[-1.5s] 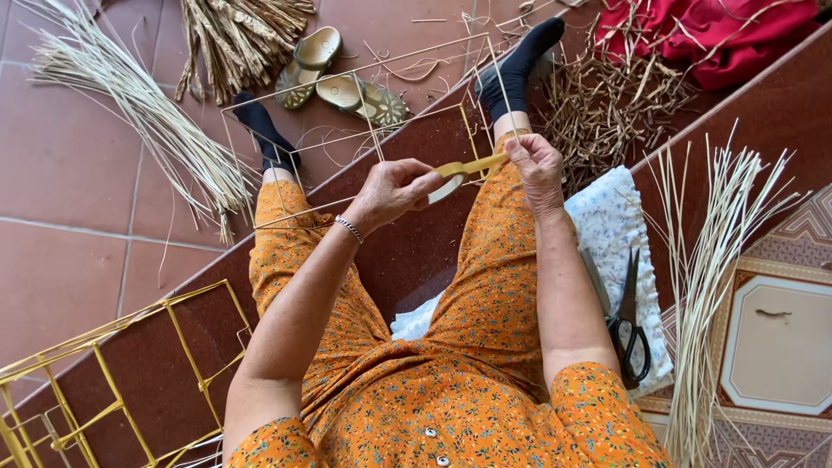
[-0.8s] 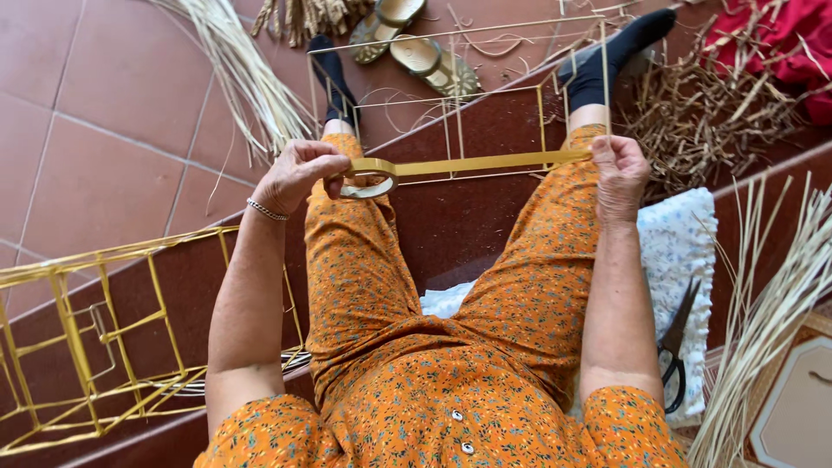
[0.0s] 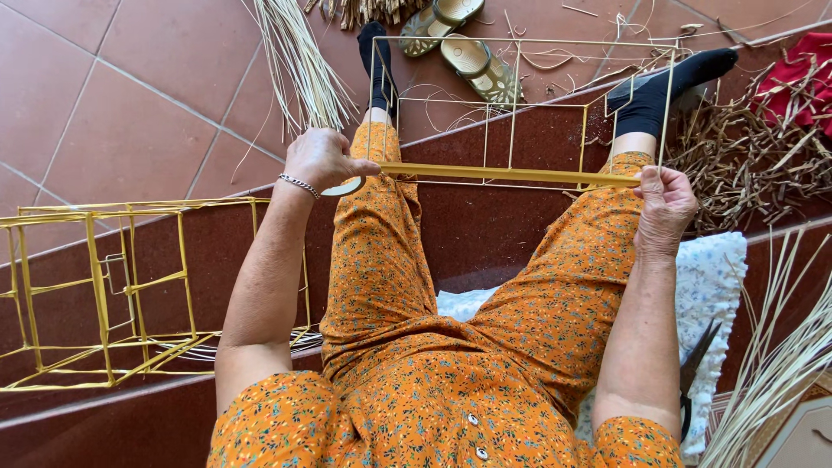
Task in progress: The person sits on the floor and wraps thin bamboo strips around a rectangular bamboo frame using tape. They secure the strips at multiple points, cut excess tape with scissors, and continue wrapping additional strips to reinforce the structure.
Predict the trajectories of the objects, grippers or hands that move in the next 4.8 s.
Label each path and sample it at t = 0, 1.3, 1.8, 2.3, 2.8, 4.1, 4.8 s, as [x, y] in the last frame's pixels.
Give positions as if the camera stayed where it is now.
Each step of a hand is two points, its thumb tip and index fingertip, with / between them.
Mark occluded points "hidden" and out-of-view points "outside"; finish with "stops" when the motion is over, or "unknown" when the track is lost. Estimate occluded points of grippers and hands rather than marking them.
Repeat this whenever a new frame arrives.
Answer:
yellow tape roll: [338, 179] [369, 184] [392, 187] [394, 184] [393, 182] hidden hidden
thin pale rectangular frame: [520, 114] [540, 99] [547, 98] stops
left hand: [377, 174]/[342, 168] [427, 184]/[417, 185] [451, 197]/[442, 193] [447, 192]/[443, 190] [451, 192]/[442, 190] [453, 195]/[450, 192] [453, 198]/[452, 194]
right hand: [649, 167]/[652, 172] [631, 141]/[634, 146] [676, 120]/[675, 122] [613, 136]/[608, 132] [565, 155]/[575, 153] [477, 181]/[479, 166] [542, 165]/[537, 157]

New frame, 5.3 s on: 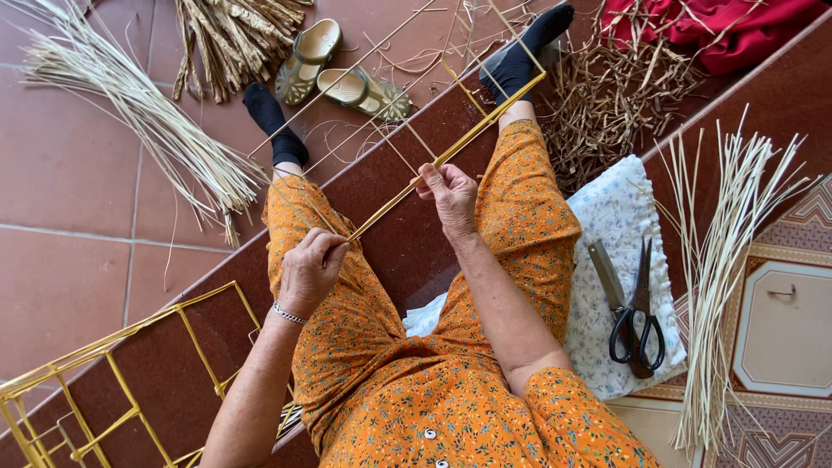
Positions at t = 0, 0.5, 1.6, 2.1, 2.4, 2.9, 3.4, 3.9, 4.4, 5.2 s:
yellow tape roll: hidden hidden hidden hidden hidden hidden hidden hidden [290, 264] [305, 275]
thin pale rectangular frame: [394, 114] [399, 114] [401, 108] [402, 106] [399, 109] [395, 111] [389, 115] [389, 116] [390, 116] [368, 102]
left hand: [348, 245]/[343, 245] [347, 244]/[342, 245] [346, 244]/[342, 241] [344, 244]/[340, 241] [345, 243]/[339, 243] [346, 243]/[337, 245] [346, 244]/[343, 239] [344, 243]/[334, 245] [340, 240]/[334, 233] [294, 264]/[290, 256]
right hand: [431, 165]/[428, 172] [445, 146]/[447, 136] [505, 101]/[496, 95] [530, 82]/[524, 76] [504, 104]/[494, 103] [437, 161]/[436, 166] [412, 169]/[396, 172] [361, 213]/[349, 210] [342, 234]/[334, 241] [317, 242]/[323, 239]

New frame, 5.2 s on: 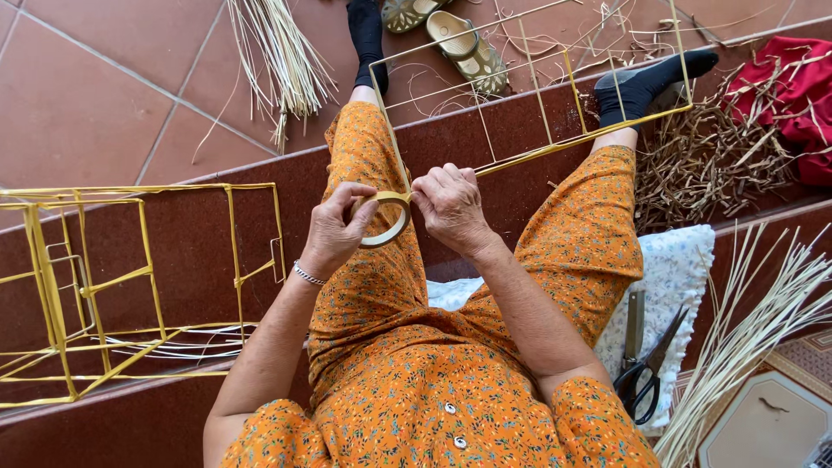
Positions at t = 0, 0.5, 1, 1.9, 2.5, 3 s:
yellow tape roll: [381, 218] [398, 216] [474, 138] [520, 214] [376, 201] [356, 189]
thin pale rectangular frame: [533, 86] [533, 80] [525, 78] [513, 108] [522, 107] [529, 105]
left hand: [376, 204]/[374, 195] [404, 203]/[398, 193] [422, 148]/[444, 145] [525, 210]/[522, 214] [395, 200]/[386, 201] [393, 188]/[360, 177]
right hand: [411, 193]/[418, 193] [404, 189]/[417, 193] [584, 87]/[581, 101] [626, 190]/[636, 172] [633, 182]/[651, 162] [637, 177]/[654, 158]

